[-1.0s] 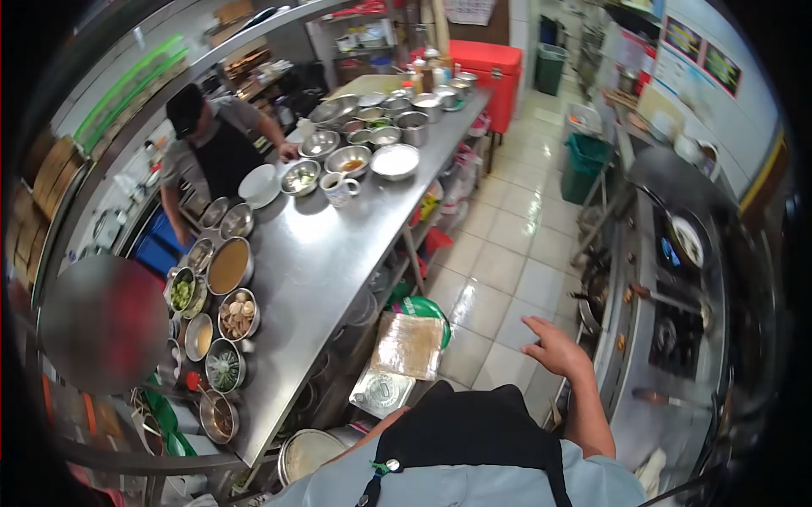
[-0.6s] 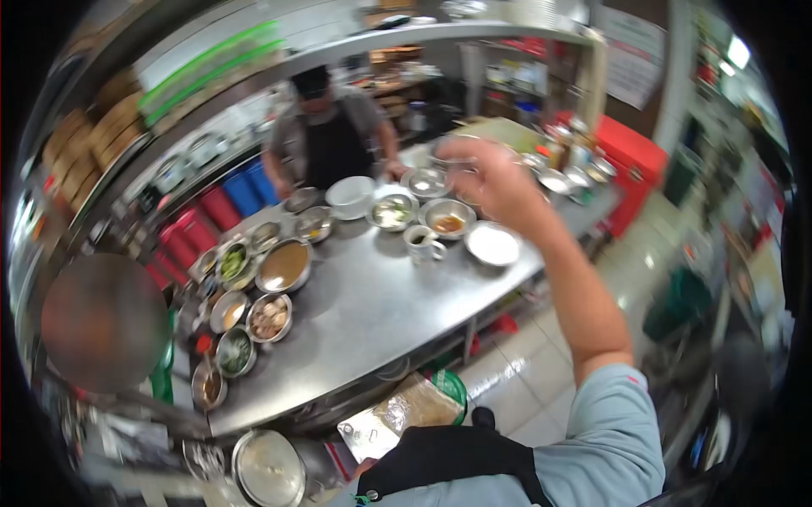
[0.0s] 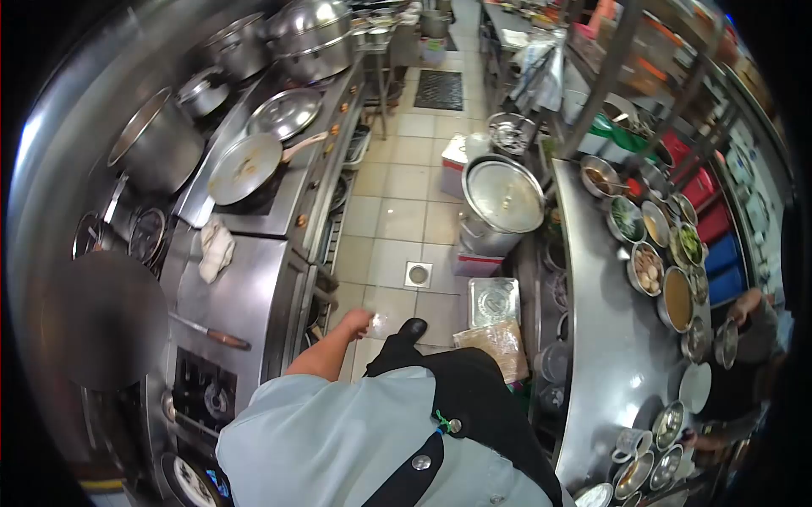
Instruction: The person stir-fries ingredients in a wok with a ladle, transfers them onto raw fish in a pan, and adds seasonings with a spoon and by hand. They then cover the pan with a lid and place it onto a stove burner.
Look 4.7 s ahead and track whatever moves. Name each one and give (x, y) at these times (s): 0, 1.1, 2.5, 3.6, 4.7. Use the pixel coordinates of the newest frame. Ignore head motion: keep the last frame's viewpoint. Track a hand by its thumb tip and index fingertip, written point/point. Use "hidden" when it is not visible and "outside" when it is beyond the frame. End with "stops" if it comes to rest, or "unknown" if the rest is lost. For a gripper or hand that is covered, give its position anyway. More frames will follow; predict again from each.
black long-neck gas lighter: hidden (306, 199) (264, 207) stops
left hand: (375, 313)/(374, 319) (327, 229)/(334, 238) (326, 388)/(337, 395) (329, 384)/(340, 392) (329, 382)/(340, 390)

